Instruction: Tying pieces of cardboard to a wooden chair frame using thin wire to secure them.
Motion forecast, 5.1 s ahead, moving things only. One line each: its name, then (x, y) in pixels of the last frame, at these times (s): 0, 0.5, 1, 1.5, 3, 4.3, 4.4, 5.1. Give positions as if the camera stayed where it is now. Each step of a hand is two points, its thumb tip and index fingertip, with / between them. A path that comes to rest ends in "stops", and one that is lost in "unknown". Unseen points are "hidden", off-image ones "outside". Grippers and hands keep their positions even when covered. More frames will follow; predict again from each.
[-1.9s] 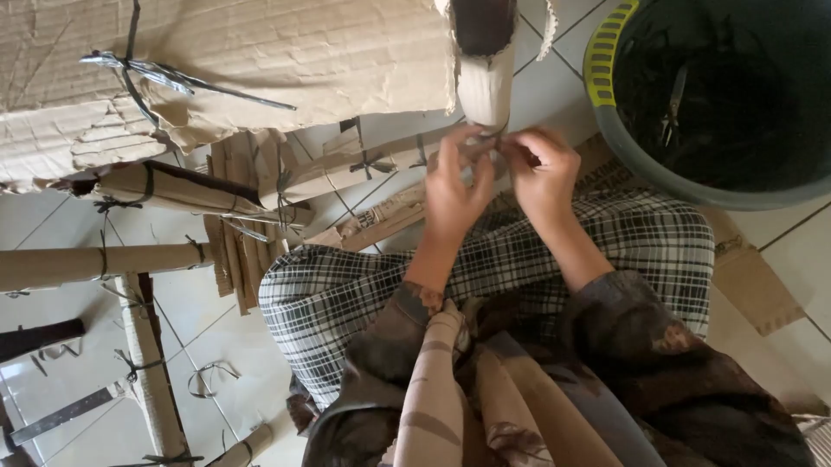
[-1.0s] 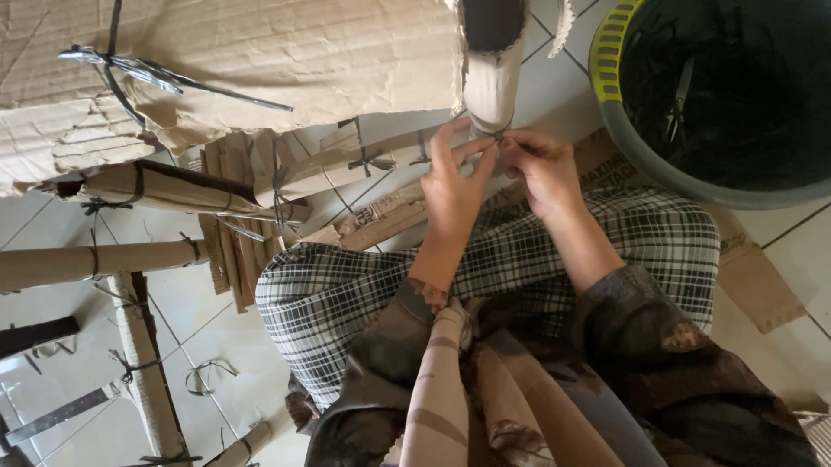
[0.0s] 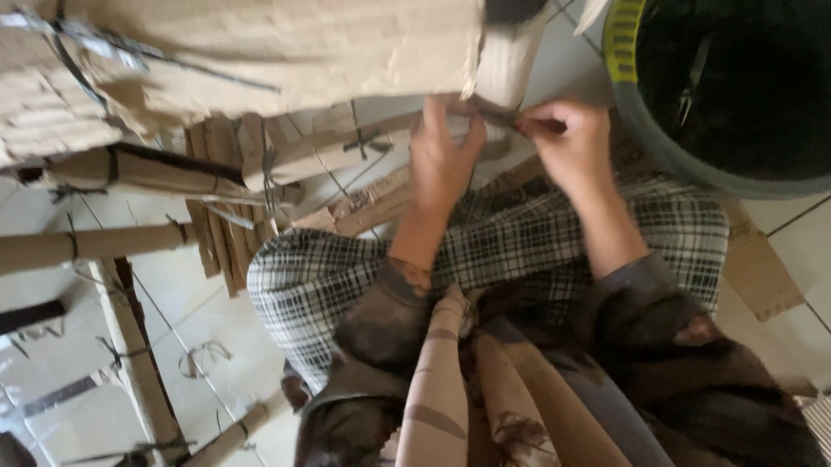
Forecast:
thin dark wire tie: hidden (446, 193) (449, 179) (477, 153) (521, 39) (518, 98) (525, 86) (519, 79)
left hand: (469, 117)/(460, 110) (465, 251)/(466, 250) (442, 199)/(448, 196) (457, 148)/(458, 159) (421, 102)/(434, 110) (526, 115)/(530, 100) (540, 123)/(546, 107) (508, 69)/(504, 57)
right hand: (524, 121)/(520, 116) (458, 202)/(471, 211) (447, 185)/(450, 183) (518, 150)/(516, 145) (565, 46)/(553, 57) (538, 149)/(516, 149) (518, 160)/(502, 163) (543, 86)/(516, 112)

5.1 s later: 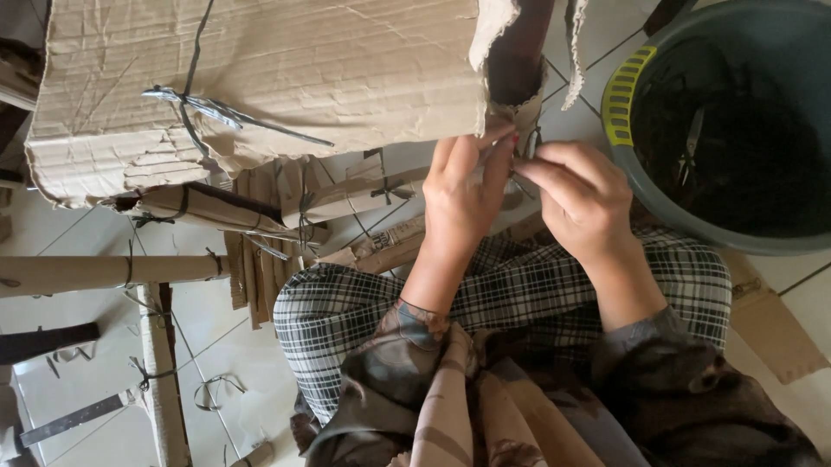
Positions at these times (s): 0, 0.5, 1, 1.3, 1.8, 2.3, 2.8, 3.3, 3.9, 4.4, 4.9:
thin dark wire tie: (519, 145) (507, 151) (510, 144) (509, 121) (510, 125) (521, 123) (514, 119) (514, 128) (503, 125) (499, 135) (503, 128)
left hand: (510, 137)/(506, 129) (476, 158)/(469, 154) (435, 145)/(461, 151) (403, 141)/(397, 142) (483, 149)/(479, 160) (504, 142)/(461, 166) (502, 142)/(508, 139) (503, 143)/(499, 136) (493, 138)/(479, 130) (484, 159)/(451, 142) (456, 148)/(413, 126)
right hand: (539, 151)/(518, 170) (527, 156)/(523, 170) (539, 137)/(532, 144) (598, 83)/(581, 95) (563, 75)/(552, 94) (600, 101)/(584, 125) (516, 131)/(521, 120) (522, 129)/(522, 130) (528, 119)/(511, 126) (517, 129)/(509, 137) (557, 122)/(556, 118)

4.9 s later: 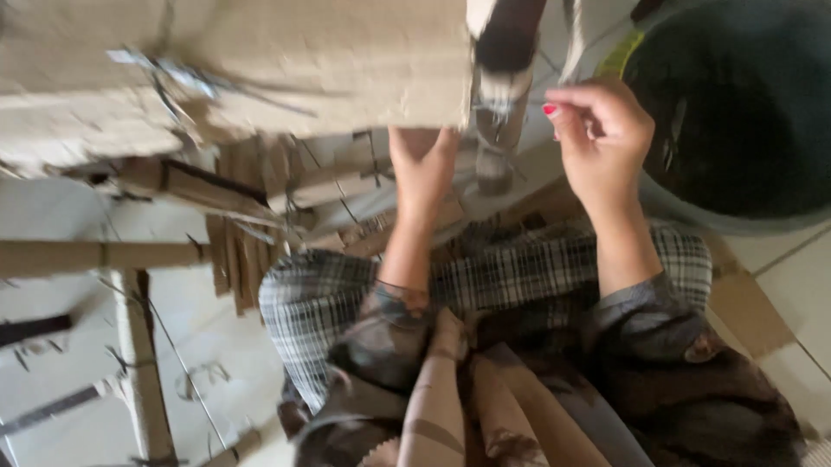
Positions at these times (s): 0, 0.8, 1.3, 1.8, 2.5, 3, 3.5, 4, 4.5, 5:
thin dark wire tie: hidden hidden hidden hidden hidden hidden (723, 63) (524, 196) (486, 206) (505, 184)
folded printed cardboard strip: (374, 232) (396, 229) stops
left hand: (449, 127)/(404, 105) (463, 293)/(459, 298) (453, 281)/(452, 285) (505, 262)/(521, 249) (612, 91)/(571, 69) (624, 100)/(581, 90) (641, 135)/(619, 63) (480, 229)/(493, 220) (429, 227)/(427, 194) (462, 241)/(468, 216)
right hand: (554, 99)/(552, 95) (465, 230)/(461, 222) (455, 248)/(458, 236) (563, 214)/(563, 194) (653, 173)/(652, 162) (606, 127)/(610, 117) (696, 111)/(699, 97) (535, 200)/(533, 194) (502, 205)/(502, 204) (551, 170)/(548, 165)

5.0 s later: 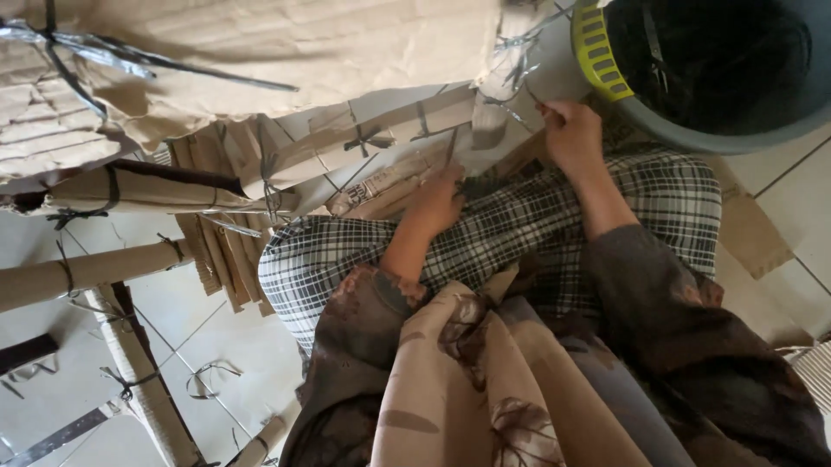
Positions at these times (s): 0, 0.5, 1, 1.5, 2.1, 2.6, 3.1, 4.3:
thin dark wire tie: (500, 130) (514, 109) (464, 148) (473, 150) (464, 146) (467, 148) (469, 141) (482, 135)
left hand: (461, 198)/(464, 170) (440, 206)/(426, 171) (447, 149)/(438, 142) (460, 144)/(468, 142) (456, 133)/(423, 142) (454, 140)/(453, 172) (453, 165)/(460, 163) (475, 147)/(485, 140)
right hand: (549, 108)/(546, 102) (553, 116)/(544, 108) (534, 105)/(519, 90) (523, 95)/(520, 104) (528, 91)/(517, 97) (523, 93)/(512, 86) (508, 101)/(501, 100) (488, 131)/(504, 138)

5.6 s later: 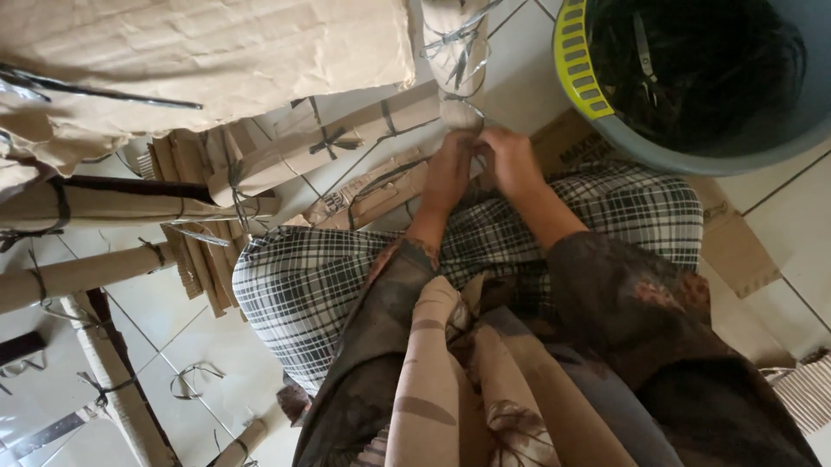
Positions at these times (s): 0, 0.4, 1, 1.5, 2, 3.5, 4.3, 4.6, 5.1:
thin dark wire tie: (473, 137) (455, 134) (459, 149) (464, 139) (469, 130) stops
left hand: (469, 145)/(473, 138) (446, 136)/(433, 119) (464, 150)/(470, 153) (419, 157)/(423, 158) (453, 140)/(458, 133) (471, 136)/(469, 136) (468, 140)/(466, 138) (466, 144)/(466, 141) (465, 143)/(450, 136)
right hand: (475, 142)/(472, 146) (467, 153)/(466, 158) (463, 157)/(462, 158) (487, 119)/(494, 124) (496, 124)/(491, 109) (478, 132)/(477, 129) (472, 130)/(481, 131) (470, 130)/(476, 139) (481, 126)/(483, 122)

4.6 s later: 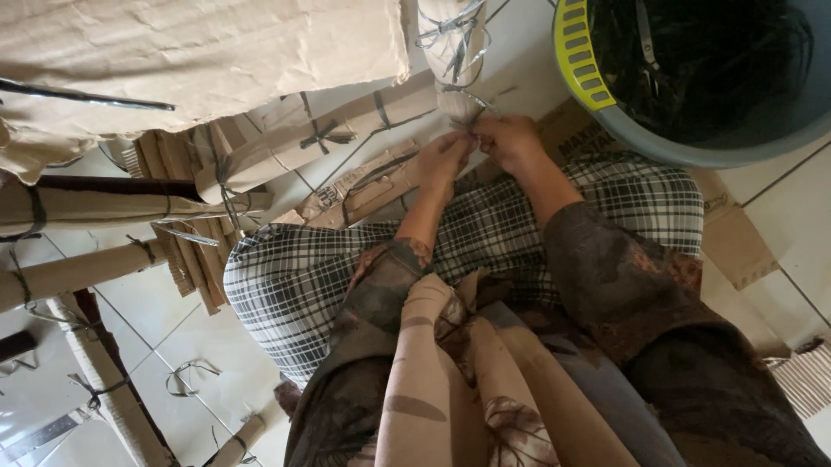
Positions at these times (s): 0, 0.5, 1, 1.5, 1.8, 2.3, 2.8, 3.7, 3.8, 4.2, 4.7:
cardboard-wrapped wooden chair: (208, 75) (208, 75) (208, 75) (208, 75) (208, 75) (208, 75) (208, 75) (193, 34) (198, 44) (189, 21) outside
folded printed cardboard strip: (370, 183) (370, 183) (370, 183) (362, 190) (367, 196) (364, 207) (398, 183) (345, 219) stops
left hand: (467, 138)/(466, 135) (466, 137)/(450, 130) (452, 136)/(427, 130) (468, 251)/(466, 252) (472, 246)/(471, 249) (457, 241)/(455, 246) (450, 228)/(440, 211) (350, 175)/(277, 161) (350, 177)/(278, 161) (347, 155)/(265, 133) (309, 112)/(217, 97)
right hand: (471, 123)/(477, 132) (481, 118)/(483, 114) (496, 112)/(503, 100) (423, 173)/(422, 167) (416, 173)/(409, 151) (442, 164)/(449, 166) (486, 151)/(492, 151) (458, 90)/(489, 39) (468, 101)/(498, 56) (447, 110)/(484, 78) (384, 149)/(418, 109)

